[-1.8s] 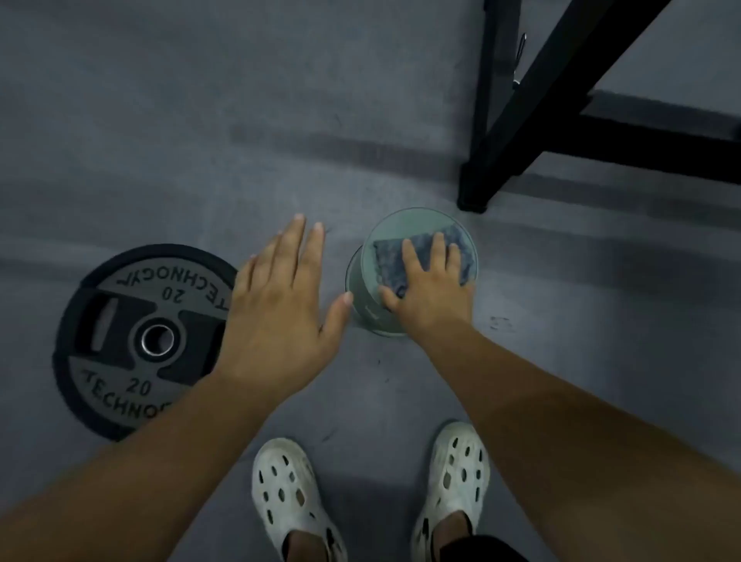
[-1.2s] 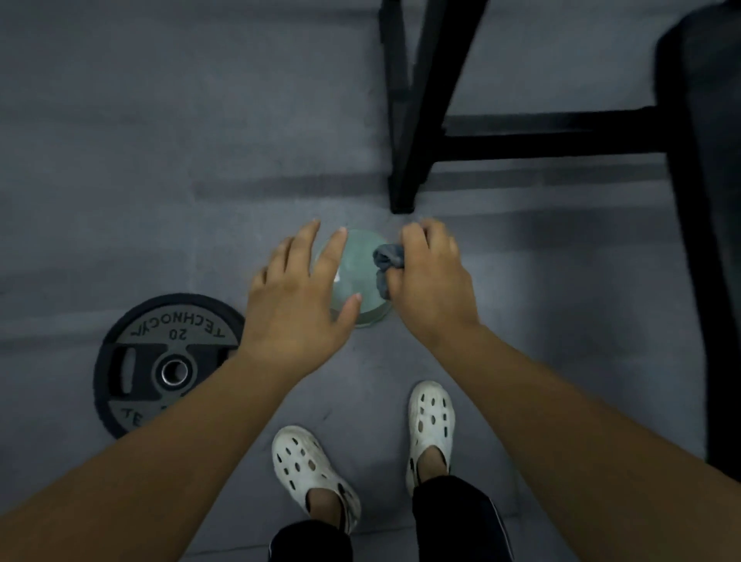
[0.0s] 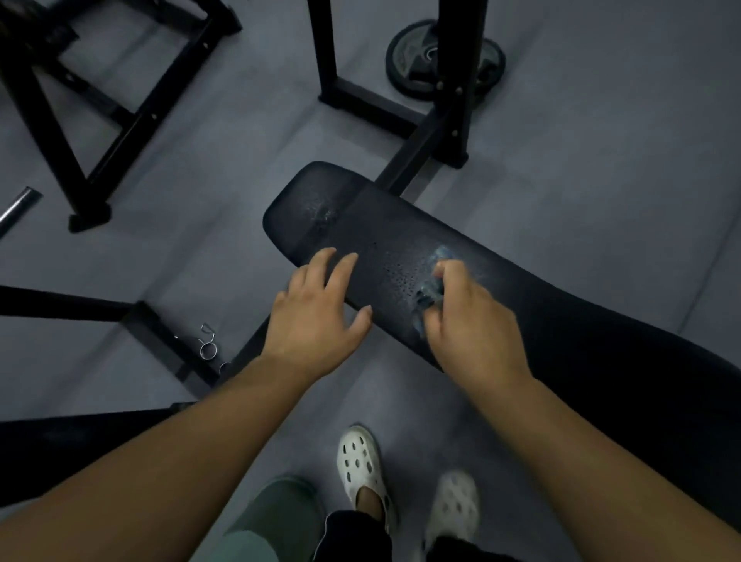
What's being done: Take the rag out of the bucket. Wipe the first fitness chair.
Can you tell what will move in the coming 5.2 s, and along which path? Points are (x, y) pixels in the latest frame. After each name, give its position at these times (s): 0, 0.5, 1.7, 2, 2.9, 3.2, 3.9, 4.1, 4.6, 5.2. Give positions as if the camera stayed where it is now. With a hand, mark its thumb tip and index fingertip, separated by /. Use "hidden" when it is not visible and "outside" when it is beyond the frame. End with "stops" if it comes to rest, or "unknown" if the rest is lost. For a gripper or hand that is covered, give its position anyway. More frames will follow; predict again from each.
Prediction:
blue-gray rag: (431, 290) (372, 220) (337, 221) (297, 235) (331, 220) (326, 250) (339, 263) (371, 217) (371, 239) (388, 233)
left hand: (369, 306)/(350, 252) (336, 256)/(325, 226) (289, 253)/(277, 224) (279, 256)/(264, 229) (284, 246)/(271, 221) (283, 248)/(271, 223) (303, 256)/(298, 231) (311, 251)/(302, 228) (332, 256)/(329, 232) (329, 254)/(333, 236)
right hand: (428, 303)/(434, 282) (370, 247)/(370, 231) (330, 242)/(325, 218) (292, 261)/(278, 243) (328, 233)/(313, 214) (323, 267)/(304, 250) (335, 284)/(316, 265) (359, 231)/(350, 208) (354, 259)/(346, 234) (375, 248)/(369, 222)

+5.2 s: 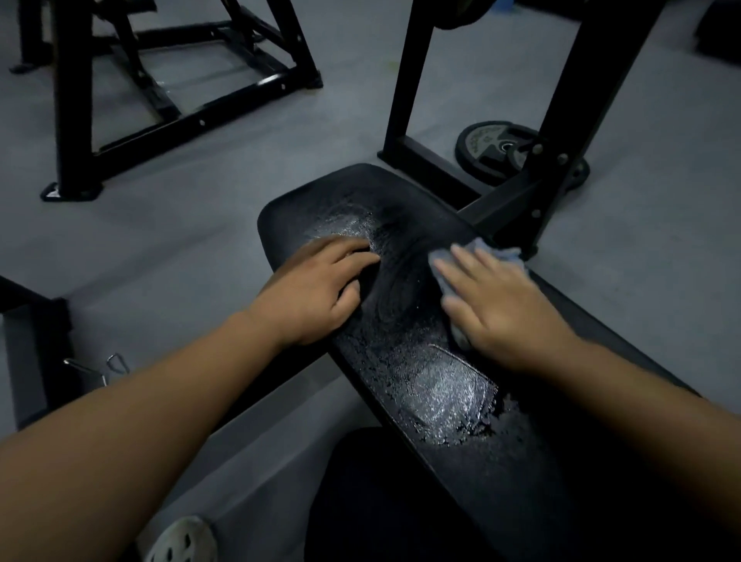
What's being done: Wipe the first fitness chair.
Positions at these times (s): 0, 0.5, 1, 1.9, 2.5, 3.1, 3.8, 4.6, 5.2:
blue-gray rag: (475, 276) (450, 294) (448, 348) (518, 306) (447, 321) (438, 232) (397, 197) (328, 222) (331, 220)
left hand: (355, 282)/(369, 260) (368, 285)/(376, 258) (407, 280)/(422, 251) (409, 283)/(427, 252) (400, 283)/(421, 255) (351, 227)/(375, 207) (318, 211)/(335, 191) (286, 201)/(306, 185) (281, 220)/(299, 198)
right hand: (448, 293)/(439, 252) (403, 326)/(401, 277) (413, 386)/(407, 322) (475, 297)/(496, 261) (405, 332)/(414, 281) (395, 228)/(414, 198) (355, 192)/(374, 170) (298, 240)/(309, 224) (292, 233)/(313, 214)

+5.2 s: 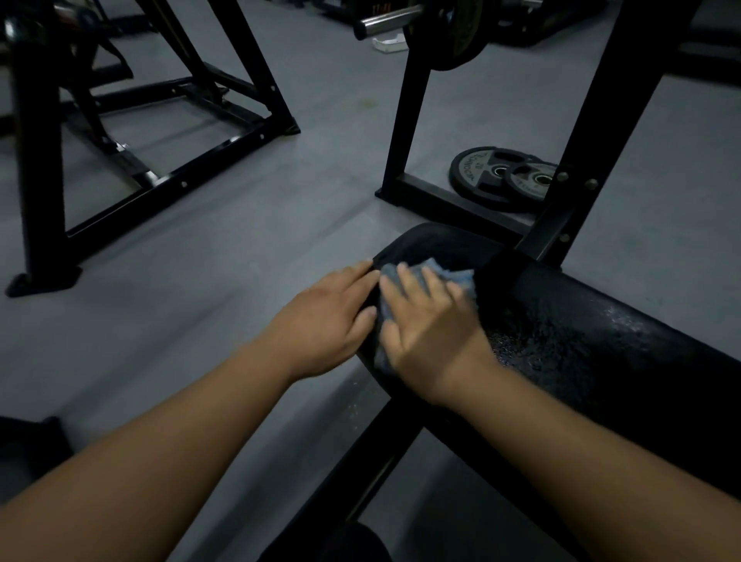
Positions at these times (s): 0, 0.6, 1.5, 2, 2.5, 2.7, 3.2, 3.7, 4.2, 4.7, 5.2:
blue-gray rag: (426, 297) (474, 312) (561, 358) (609, 337) (593, 454) (678, 411) (730, 473) outside outside outside outside
left hand: (374, 309)/(373, 273) (362, 325)/(374, 296) (489, 325)/(488, 288) (504, 339)/(507, 300) (502, 368)/(510, 324) (548, 380)/(553, 329) (628, 418)/(625, 368) (672, 439)/(651, 378) (710, 473)/(670, 403) outside outside
right hand: (391, 322)/(392, 289) (442, 317)/(436, 284) (538, 378)/(511, 318) (565, 343)/(560, 294) (552, 501)/(519, 403) (628, 425)/(608, 351) (690, 497)/(638, 401) outside outside outside outside

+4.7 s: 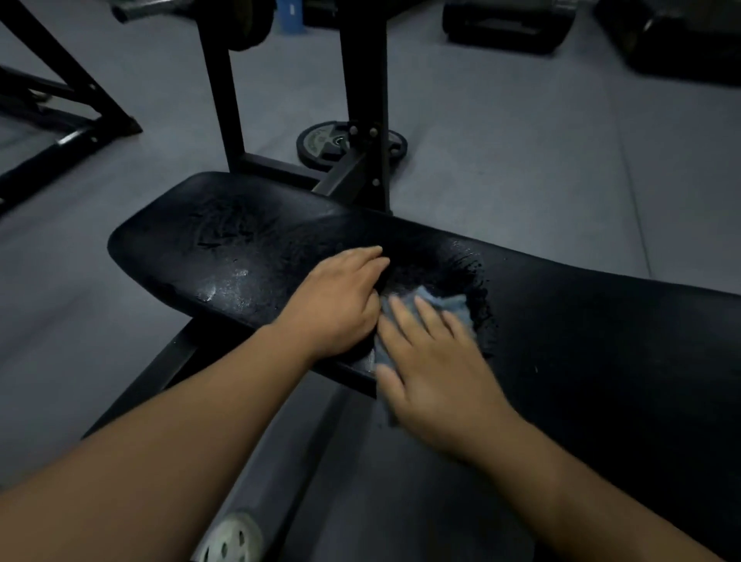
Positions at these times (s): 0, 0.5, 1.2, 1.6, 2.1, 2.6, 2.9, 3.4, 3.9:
blue-gray rag: (421, 334) (515, 317) (508, 295) (518, 279) (550, 278) (533, 361) (533, 331) (544, 349) (579, 290)
left hand: (377, 287)/(382, 259) (423, 302)/(422, 271) (426, 296)/(425, 264) (429, 289)/(429, 255) (461, 314)/(462, 278) (479, 323)/(477, 284) (477, 323)/(475, 286) (476, 320)/(476, 282) (478, 304)/(477, 267)
right hand: (379, 362)/(377, 307) (477, 326)/(480, 280) (482, 308)/(474, 265) (491, 294)/(486, 257) (508, 281)/(516, 250) (497, 383)/(487, 330) (489, 346)/(495, 300) (519, 370)/(501, 319) (535, 286)/(543, 256)

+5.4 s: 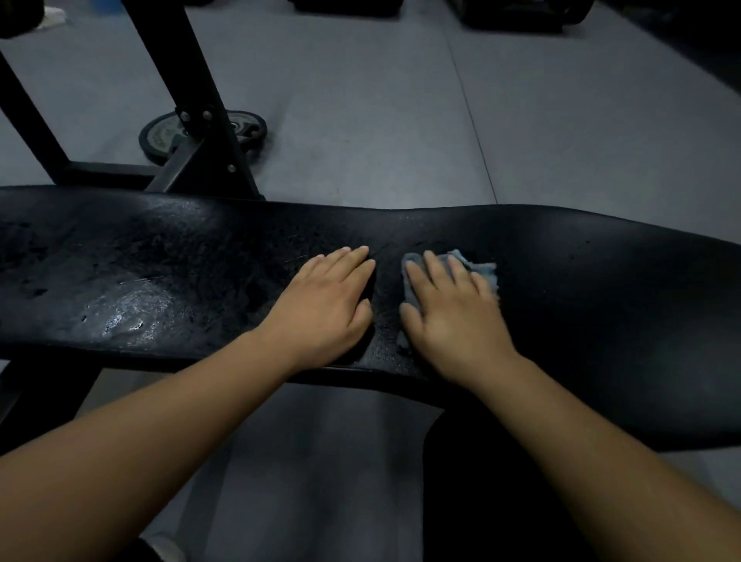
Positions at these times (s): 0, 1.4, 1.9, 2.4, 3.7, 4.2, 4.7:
blue-gray rag: (447, 286) (489, 255) (469, 223) (460, 255) (559, 307) (556, 363) (619, 331)
left hand: (369, 300)/(369, 261) (417, 278)/(413, 250) (416, 271)/(412, 242) (416, 269)/(409, 240) (489, 330)/(468, 292) (501, 340)/(479, 301) (553, 341)/(536, 295)
right hand: (406, 300)/(411, 260) (465, 263)/(458, 229) (427, 231)/(433, 204) (431, 267)/(423, 234) (521, 316)/(518, 277) (529, 396)/(509, 343) (600, 343)/(594, 292)

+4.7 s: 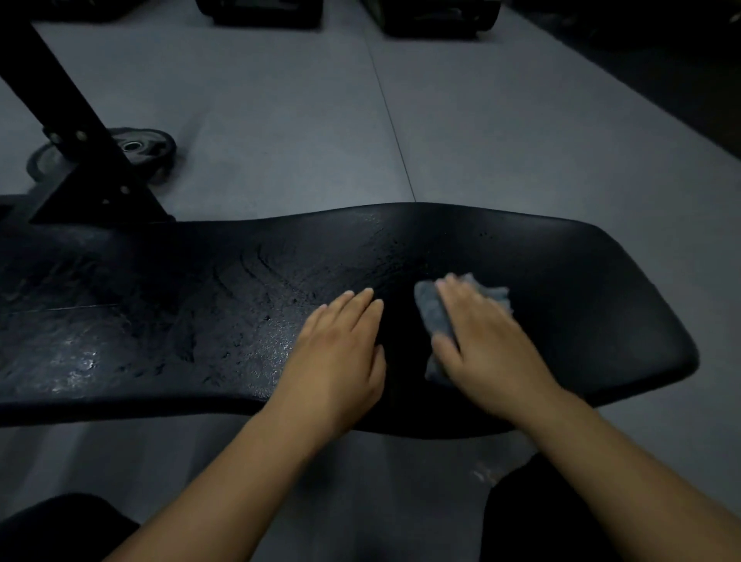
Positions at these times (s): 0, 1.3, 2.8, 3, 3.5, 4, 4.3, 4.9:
blue-gray rag: (459, 317) (401, 245) (412, 224) (425, 224) (428, 221) (440, 302) (465, 325) (563, 310)
left hand: (382, 337)/(380, 291) (376, 291)/(369, 249) (363, 272)/(354, 256) (363, 270)/(355, 252) (364, 268)/(357, 237) (367, 268)/(358, 239) (381, 295)/(380, 266) (441, 355)/(434, 318)
right hand: (439, 332)/(439, 282) (393, 266)/(373, 233) (389, 214)/(383, 211) (418, 228)/(409, 216) (395, 216)/(397, 197) (406, 308)/(394, 276) (425, 330)/(416, 295) (518, 303)/(524, 274)

